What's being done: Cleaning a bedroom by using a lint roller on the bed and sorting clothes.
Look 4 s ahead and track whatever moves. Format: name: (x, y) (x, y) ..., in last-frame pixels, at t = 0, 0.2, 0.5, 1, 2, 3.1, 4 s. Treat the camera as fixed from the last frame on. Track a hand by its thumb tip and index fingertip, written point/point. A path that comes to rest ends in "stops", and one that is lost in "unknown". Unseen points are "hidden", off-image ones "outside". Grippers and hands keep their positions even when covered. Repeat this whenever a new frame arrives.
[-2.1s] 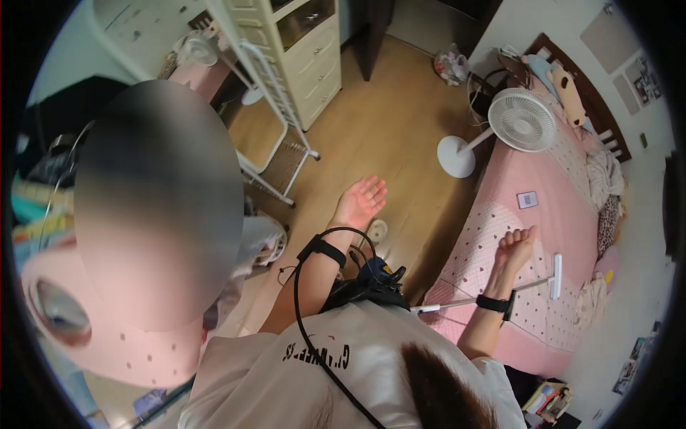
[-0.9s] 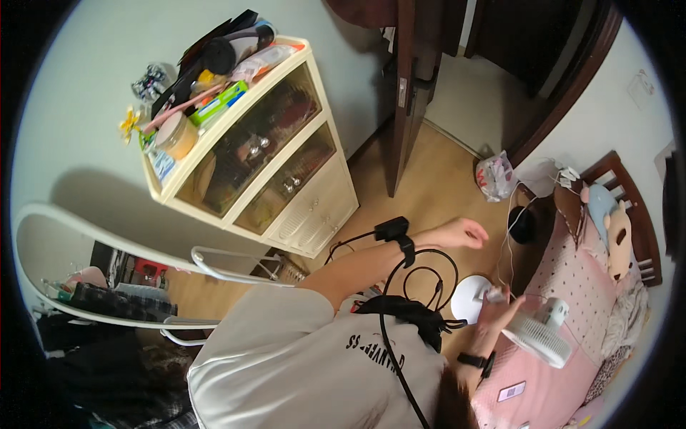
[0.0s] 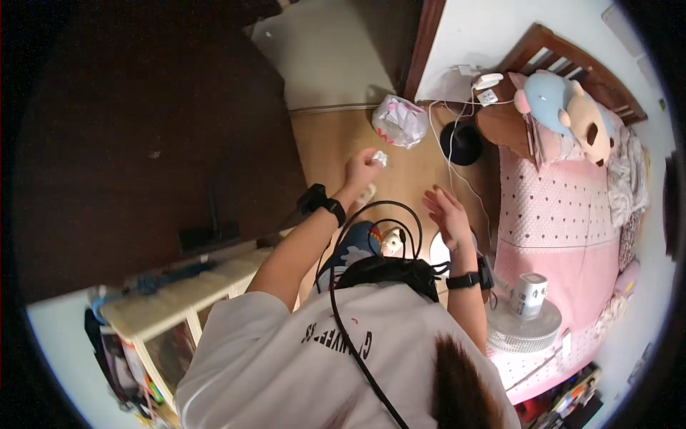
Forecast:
crumpled white paper: (379, 159) (383, 139) hidden hidden hidden hidden hidden
left hand: (378, 162)/(375, 153) (382, 137)/(377, 134) (389, 108)/(388, 112) (358, 138)/(357, 137) (421, 282)/(420, 279) (417, 374)/(413, 373) (442, 408)/(440, 404)
right hand: (441, 189)/(432, 188) (475, 218)/(472, 214) (464, 260)/(461, 258) (414, 294)/(416, 295) (353, 395)/(353, 391) outside outside

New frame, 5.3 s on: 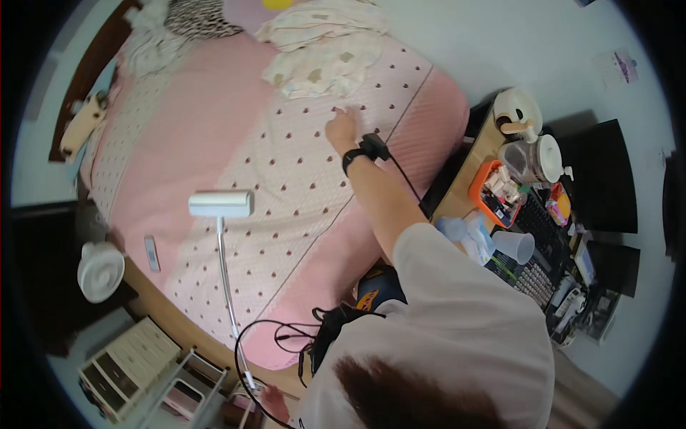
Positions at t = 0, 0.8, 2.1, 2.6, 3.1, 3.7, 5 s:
cream patterned pajama shirt: (322, 64) (314, 61) (155, 331) (206, 242) (299, 235) (296, 231) (191, 323)
left hand: (260, 391)/(266, 386) (205, 307)/(202, 298) unknown
right hand: (333, 123)/(336, 111) (292, 155)/(289, 156) (214, 210)/(217, 205) (313, 214)/(305, 205) (325, 207)/(324, 193) (305, 180)/(306, 175) (85, 330)/(68, 315)

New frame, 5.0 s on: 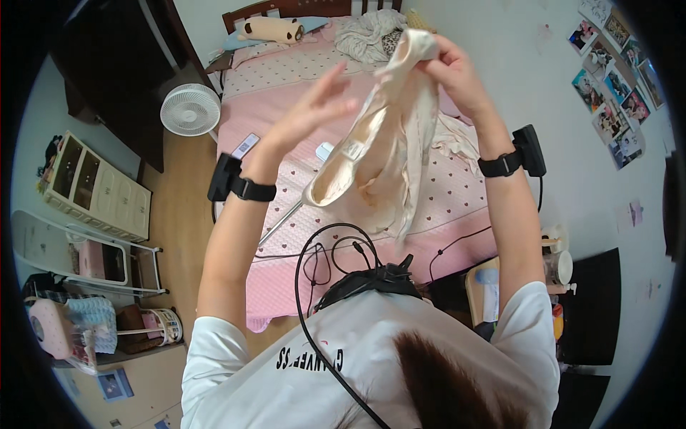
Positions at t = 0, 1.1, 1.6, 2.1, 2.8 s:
cream patterned pajama shirt: (391, 145) (301, 162) (316, 158) (378, 150) (408, 180)
left hand: (352, 109)/(342, 69) (333, 76)/(329, 77) (258, 61)/(255, 55) (274, 71)/(276, 67) (298, 91)/(292, 88)
right hand: (418, 67)/(409, 55) (387, 143)/(389, 118) (390, 120)/(383, 107) (485, 97)/(477, 92) (526, 149)/(519, 142)

